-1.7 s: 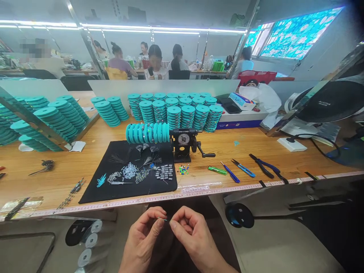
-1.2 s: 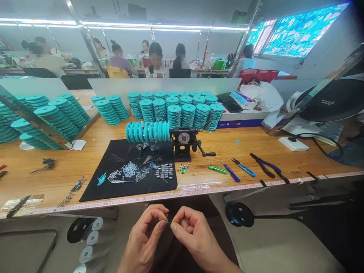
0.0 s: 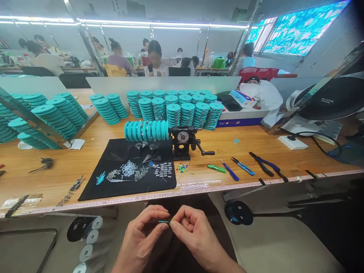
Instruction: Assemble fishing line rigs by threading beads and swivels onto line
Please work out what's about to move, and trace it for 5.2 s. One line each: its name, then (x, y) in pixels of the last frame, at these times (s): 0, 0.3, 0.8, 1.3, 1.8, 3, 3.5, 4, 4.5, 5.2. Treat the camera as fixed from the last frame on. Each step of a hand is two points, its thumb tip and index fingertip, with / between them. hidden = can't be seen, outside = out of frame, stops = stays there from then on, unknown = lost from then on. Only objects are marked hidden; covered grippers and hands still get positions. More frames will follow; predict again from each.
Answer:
fishing line with turquoise sleeve: (164, 221) (165, 222) (165, 222) (168, 225) (169, 224) (170, 226) (171, 225) (172, 222) (167, 225) (166, 229)
small metal threading needle: (166, 180) (166, 180) (166, 180) (166, 180) (166, 180) (166, 180) (166, 180) (166, 180) (166, 180) (170, 198)
left hand: (166, 222)/(169, 219) (165, 223)/(167, 228) (165, 223)/(167, 226) (167, 224)/(170, 227) (167, 224)/(168, 226) (169, 226)/(169, 230) (169, 226)/(171, 230) (171, 223)/(170, 229) (167, 218)/(166, 222) (167, 224)/(166, 225)
right hand: (171, 223)/(175, 230) (172, 226)/(176, 232) (171, 223)/(174, 229) (173, 224)/(177, 234) (174, 221)/(177, 231) (176, 221)/(180, 232) (176, 221)/(182, 235) (175, 224)/(176, 232) (170, 225)/(171, 232) (166, 177)/(165, 179)

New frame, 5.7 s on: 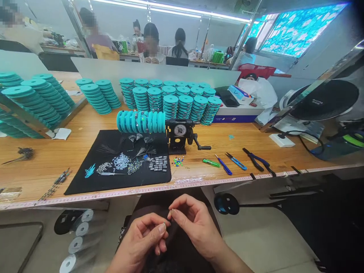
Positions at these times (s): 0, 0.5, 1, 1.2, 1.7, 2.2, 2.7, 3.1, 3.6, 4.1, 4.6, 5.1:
fishing line with turquoise sleeve: (168, 224) (169, 230) (169, 229) (169, 230) (168, 229) (169, 224) (169, 221) (169, 221) (168, 219) (168, 218) stops
small metal threading needle: (170, 213) (170, 223) (169, 222) (169, 223) (167, 224) (169, 219) (169, 216) (169, 216) (168, 215) (168, 213) stops
left hand: (168, 226)/(169, 229) (171, 233)/(166, 243) (170, 232)/(165, 242) (171, 232)/(166, 242) (171, 231)/(166, 241) (174, 227)/(171, 236) (172, 225)/(173, 231) (172, 224)/(171, 231) (169, 223)/(166, 234) (170, 221)/(168, 230) (171, 218)/(167, 228) (169, 218)/(167, 227)
right hand: (172, 211)/(170, 211) (170, 219)/(172, 220) (169, 217)/(173, 220) (168, 218)/(172, 220) (168, 221)/(172, 224) (169, 215)/(173, 216) (169, 213)/(171, 213) (169, 214)/(171, 215) (168, 212)/(170, 213) (168, 210)/(171, 213) (169, 206)/(171, 210) (168, 211)/(171, 205)

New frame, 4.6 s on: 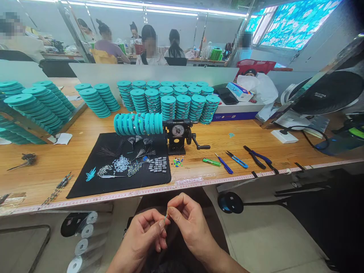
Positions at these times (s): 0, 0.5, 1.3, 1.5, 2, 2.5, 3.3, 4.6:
fishing line with turquoise sleeve: (166, 217) (165, 217) (167, 219) (167, 219) (168, 220) (160, 218) (154, 210) (166, 219)
small metal threading needle: (167, 212) (167, 212) hidden hidden hidden (157, 181) (160, 178) (160, 178)
left hand: (169, 220)/(166, 230) (167, 220)/(166, 228) (170, 220)/(167, 230) (170, 220)/(167, 230) (169, 221)/(167, 231) (163, 220)/(164, 223) (151, 206)/(151, 203) (165, 222)/(166, 225)
right hand: (167, 208)/(169, 212) (166, 213)/(169, 206) (169, 207)/(171, 214) (170, 205)/(172, 212) (168, 208)/(171, 212) (158, 179)/(156, 182) (159, 214)/(163, 221) (165, 219)/(170, 229)

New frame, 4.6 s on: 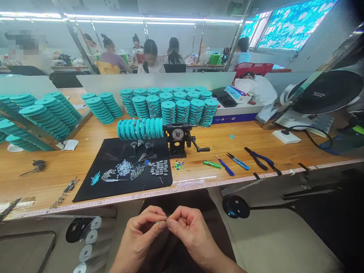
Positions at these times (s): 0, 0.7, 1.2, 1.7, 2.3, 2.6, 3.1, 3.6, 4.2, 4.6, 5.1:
fishing line with turquoise sleeve: (167, 221) (166, 218) (167, 222) (164, 218) (162, 215) (160, 221) (160, 229) (170, 234) stops
small metal threading needle: (161, 180) (161, 180) (161, 180) (161, 180) (161, 180) (162, 186) (164, 201) (171, 230) (171, 229) (171, 229) (169, 227)
left hand: (166, 223)/(167, 226) (165, 218)/(165, 217) (166, 220)/(167, 223) (167, 221)/(168, 216) (162, 214)/(162, 220) (159, 218)/(160, 221) (162, 228)/(161, 235) (173, 235)/(169, 243) stops
right hand: (166, 220)/(171, 230) (169, 216)/(173, 226) (169, 223)/(172, 232) (169, 217)/(170, 225) (172, 194)/(171, 197) (161, 176)/(161, 176) (168, 201)/(164, 200) (172, 226)/(176, 227) (173, 223)/(175, 227) (174, 224)/(177, 228) (171, 225)/(175, 233)

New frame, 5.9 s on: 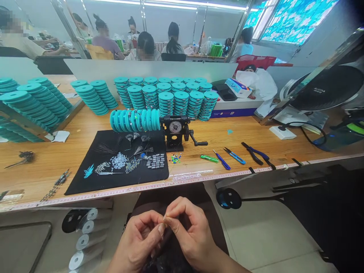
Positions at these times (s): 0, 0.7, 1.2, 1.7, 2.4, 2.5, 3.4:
fishing line with turquoise sleeve: (164, 221) (164, 217) (162, 214) (157, 207) (153, 210) (154, 209) (162, 215)
small metal threading needle: (164, 218) (164, 211) (161, 209) (159, 181) (157, 173) stops
left hand: (168, 222)/(164, 235) (166, 217)/(161, 228) (164, 214)/(159, 226) (158, 206)/(158, 212) (152, 205)/(151, 204) (153, 206)/(151, 203) (160, 216)/(161, 217)
right hand: (167, 219)/(171, 226) (166, 212)/(168, 212) (162, 206)/(166, 208) (160, 181)/(160, 182) (156, 213)/(156, 219) (158, 213)/(161, 221) (162, 217)/(165, 224)

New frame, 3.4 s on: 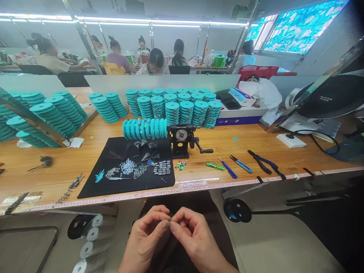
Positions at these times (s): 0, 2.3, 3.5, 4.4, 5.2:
fishing line with turquoise sleeve: (169, 221) (177, 201) (178, 204) (181, 203) (182, 203)
left hand: (168, 222)/(169, 223) (103, 152)/(103, 153) (118, 158)/(118, 158) (127, 157)/(125, 156) (126, 157)/(124, 157)
right hand: (169, 223)/(173, 231) (180, 202)/(182, 212) (182, 203)/(183, 214) (185, 202)/(186, 213) (187, 202)/(186, 212)

